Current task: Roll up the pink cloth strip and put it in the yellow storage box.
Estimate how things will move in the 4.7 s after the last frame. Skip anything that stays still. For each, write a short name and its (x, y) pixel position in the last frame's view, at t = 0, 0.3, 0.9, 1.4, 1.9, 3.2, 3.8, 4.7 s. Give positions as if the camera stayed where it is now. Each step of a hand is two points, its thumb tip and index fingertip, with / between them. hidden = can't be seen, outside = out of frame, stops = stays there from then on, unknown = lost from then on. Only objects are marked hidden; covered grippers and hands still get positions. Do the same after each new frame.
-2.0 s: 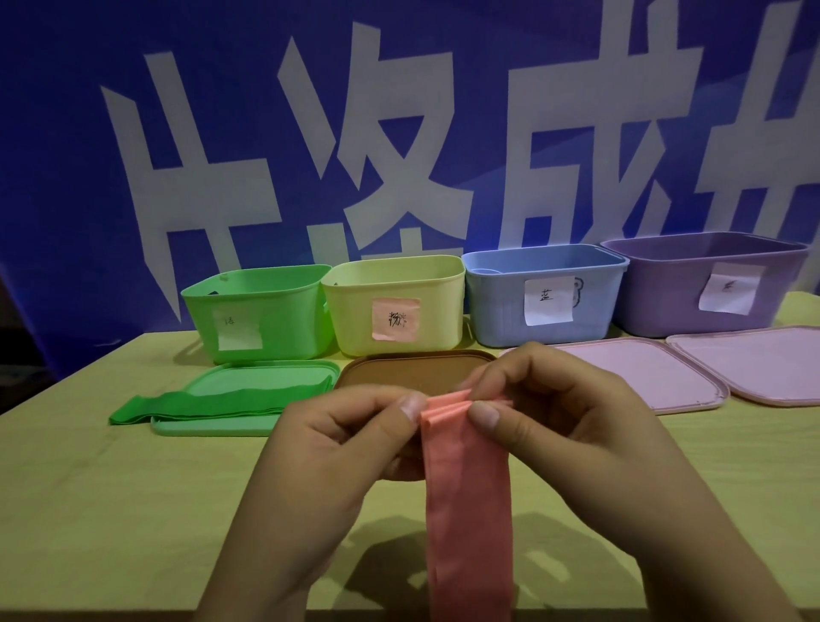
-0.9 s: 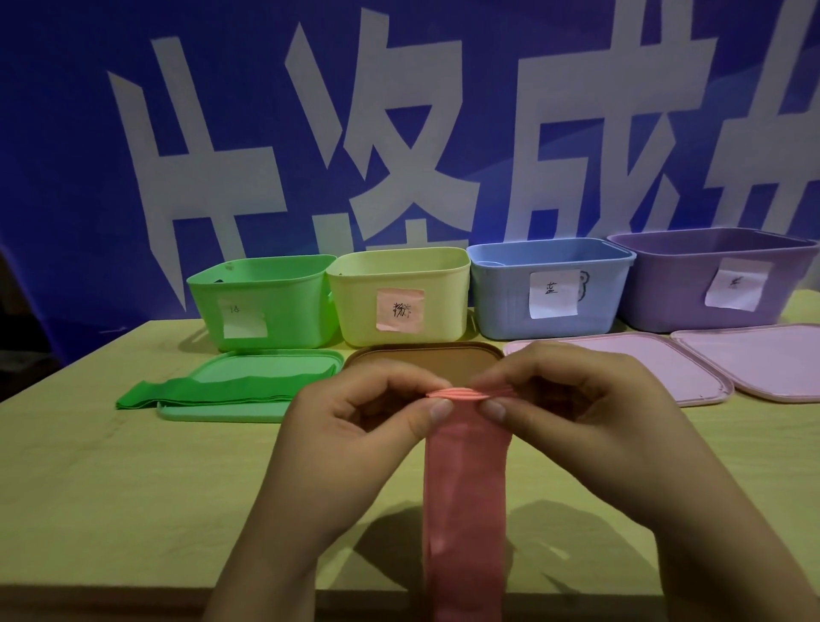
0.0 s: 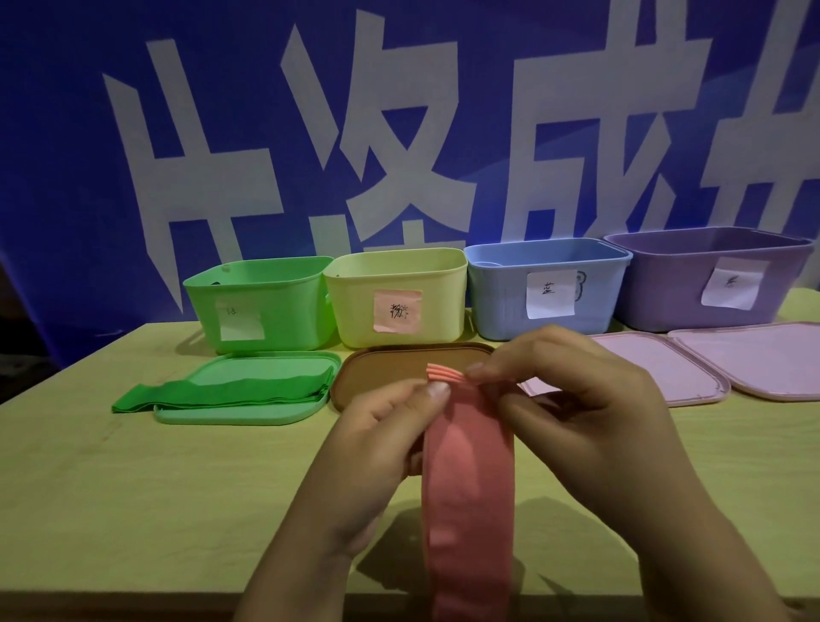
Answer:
pink cloth strip: (469, 498) (455, 499) (459, 526) (466, 573) outside outside outside outside
left hand: (470, 387)/(490, 397) (434, 386)/(467, 404) (459, 397)/(477, 419) (475, 434)/(486, 440) (479, 499)/(494, 513) outside/(531, 608) (505, 611)/(519, 587) outside/(539, 611)
right hand: (498, 390)/(464, 381) (478, 398)/(457, 390) (481, 408)/(444, 383) (464, 442)/(460, 438) (484, 503)/(486, 511) (496, 596)/(475, 563) (493, 608)/(464, 577) (525, 601)/(501, 562)

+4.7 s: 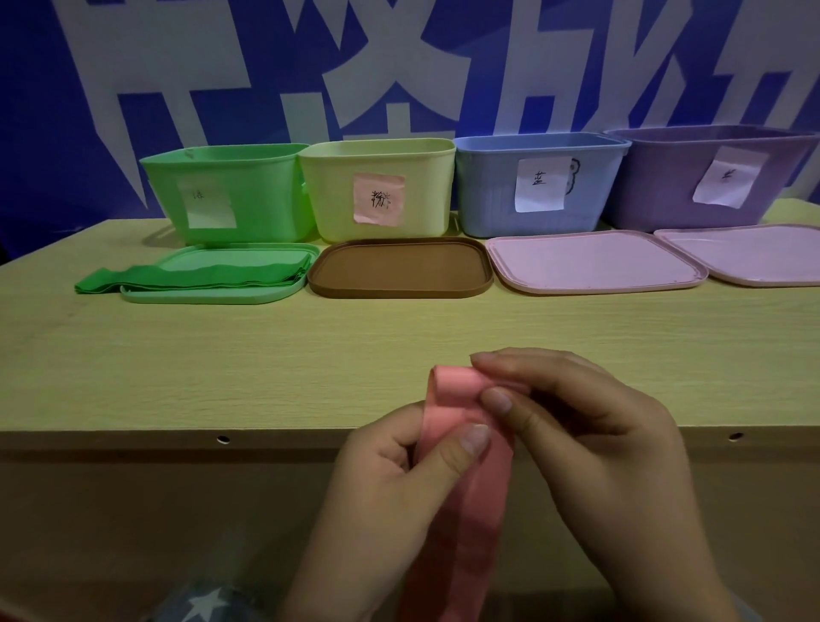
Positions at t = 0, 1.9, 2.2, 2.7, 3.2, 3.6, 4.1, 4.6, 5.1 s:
pink cloth strip: (471, 485) (463, 434) (481, 440) (486, 427) (485, 478) (471, 490) (462, 486) (470, 471) (458, 491)
left hand: (509, 439)/(504, 415) (484, 403)/(512, 335) (510, 388)/(516, 321) (504, 359)/(515, 323) (492, 436)/(505, 415) (482, 426)/(496, 403) (494, 481)/(479, 394) (488, 428)/(503, 380) (478, 462)/(494, 412)
right hand: (492, 397)/(471, 367) (504, 355)/(469, 309) (492, 338)/(462, 284) (479, 335)/(466, 277) (472, 390)/(466, 353) (481, 443)/(455, 381) (486, 437)/(456, 372) (474, 411)/(468, 361) (491, 423)/(476, 379)

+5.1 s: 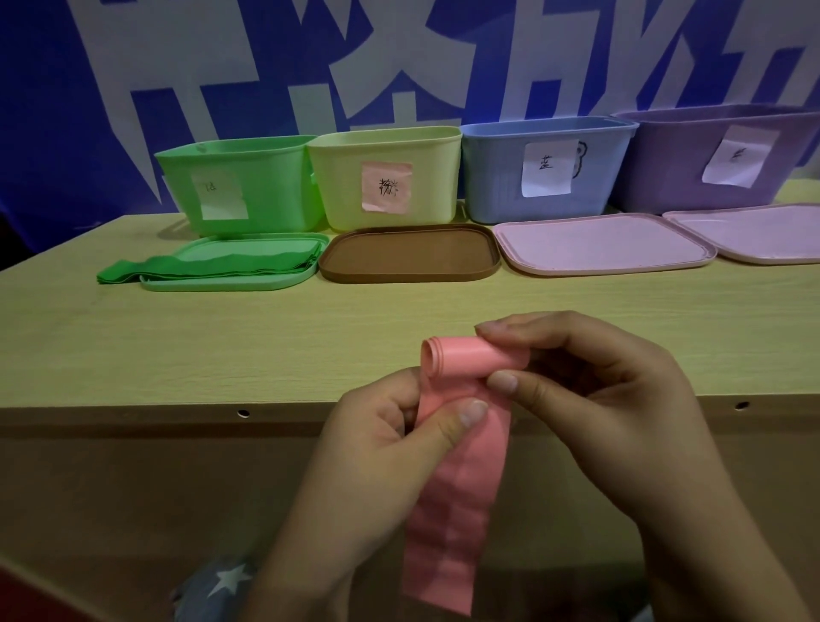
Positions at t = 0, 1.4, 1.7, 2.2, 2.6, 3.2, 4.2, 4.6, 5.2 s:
pink cloth strip: (468, 446) (478, 427) (486, 440) (476, 441) (482, 454) (473, 407) (471, 429) (472, 406) (499, 391)
left hand: (486, 419)/(501, 374) (508, 416)/(505, 380) (496, 393)/(522, 399) (487, 398)/(515, 388) (498, 425)/(516, 366) (521, 461)/(498, 379) (489, 400)/(491, 348) (491, 440)/(482, 336) (502, 409)/(519, 378)
right hand: (498, 383)/(483, 343) (498, 367)/(488, 335) (496, 361)/(490, 321) (493, 404)/(477, 368) (512, 389)/(469, 369) (526, 402)/(496, 363) (504, 368)/(464, 326) (489, 401)/(477, 350) (504, 369)/(526, 315)

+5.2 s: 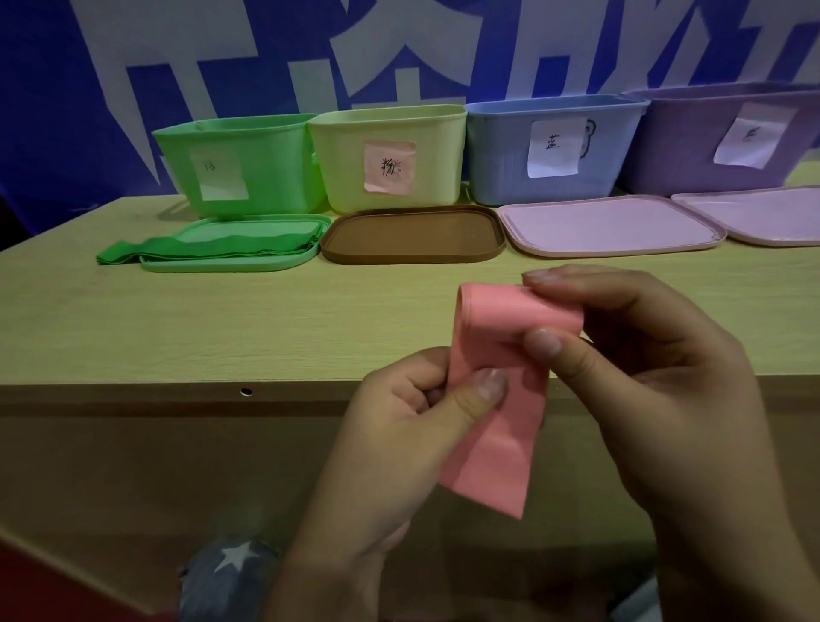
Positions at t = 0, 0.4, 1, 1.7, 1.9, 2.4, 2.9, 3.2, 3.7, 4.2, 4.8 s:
pink cloth strip: (506, 365) (486, 397) (492, 384) (493, 368) (484, 369) (475, 380) (485, 382) (471, 358) (483, 439) (505, 447) (498, 458)
left hand: (508, 384)/(526, 354) (517, 375)/(511, 356) (521, 386)/(507, 355) (508, 404)/(516, 361) (513, 391)/(507, 356) (505, 392)/(499, 371) (508, 442)/(510, 377) (507, 400)/(494, 348) (487, 464)/(497, 437) (524, 492)/(528, 480) (491, 479)/(506, 494)
right hand: (511, 342)/(536, 286) (485, 377)/(488, 326) (497, 362)/(480, 333) (520, 370)/(506, 307) (507, 369)/(493, 308) (531, 392)/(493, 315) (549, 384)/(492, 333) (510, 389)/(483, 314) (486, 514)/(443, 359) (520, 514)/(477, 382) (505, 506)/(469, 421)

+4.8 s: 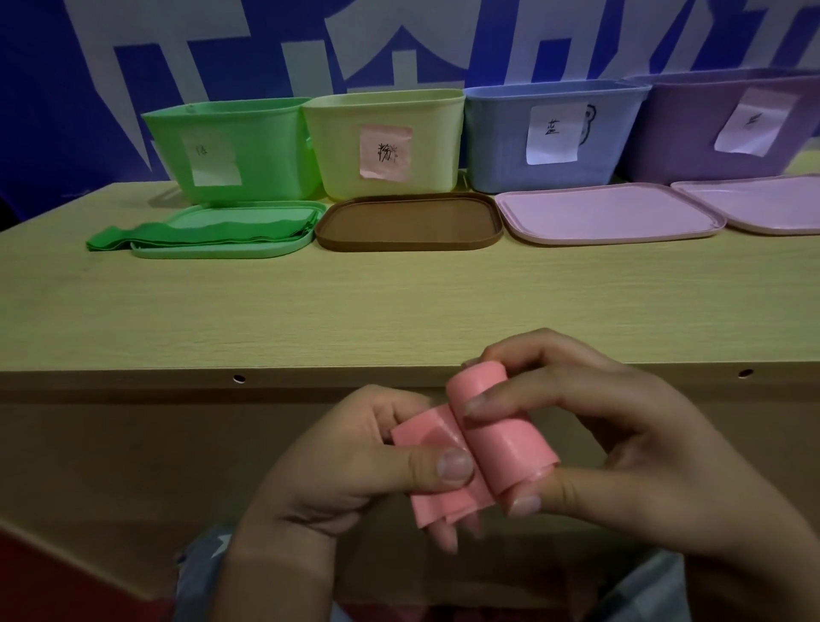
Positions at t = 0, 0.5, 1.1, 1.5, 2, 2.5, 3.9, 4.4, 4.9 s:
pink cloth strip: (493, 442) (479, 421) (483, 385) (462, 366) (460, 348) (461, 353) (428, 192) outside (401, 123)
left hand: (485, 463)/(501, 478) (501, 436)/(487, 457) (467, 423)/(481, 410) (506, 395)/(499, 364) (485, 364)/(488, 331) (500, 390)/(502, 361) (439, 162)/(431, 194) outside/(351, 36) (309, 10)/(336, 51)
right hand: (499, 489)/(464, 405) (529, 467)/(492, 312) (515, 404)/(480, 340) (464, 396)/(463, 345) (470, 367)/(452, 317) (485, 357)/(460, 324) (444, 150)/(432, 201) (358, 2)/outside (398, 120)/(401, 119)

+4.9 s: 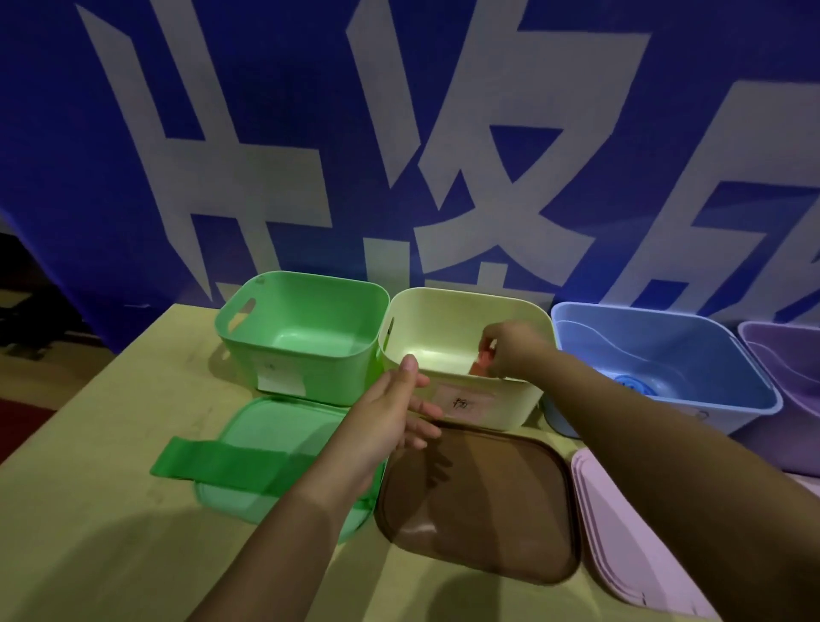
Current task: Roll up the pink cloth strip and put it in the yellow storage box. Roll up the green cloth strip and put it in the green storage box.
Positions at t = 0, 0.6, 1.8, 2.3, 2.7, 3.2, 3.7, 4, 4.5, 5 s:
green cloth strip: (256, 468) (256, 468) (300, 475) (299, 460) (253, 452) outside outside outside outside outside
left hand: (414, 354)/(435, 379) (416, 342)/(439, 373) (358, 487)/(368, 451) (332, 454)/(332, 412) (246, 416)/(211, 404) unknown
right hand: (481, 364)/(482, 353) (471, 386)/(469, 360) (428, 472)/(422, 433) (454, 558)/(449, 510) (451, 592)/(459, 518) unknown

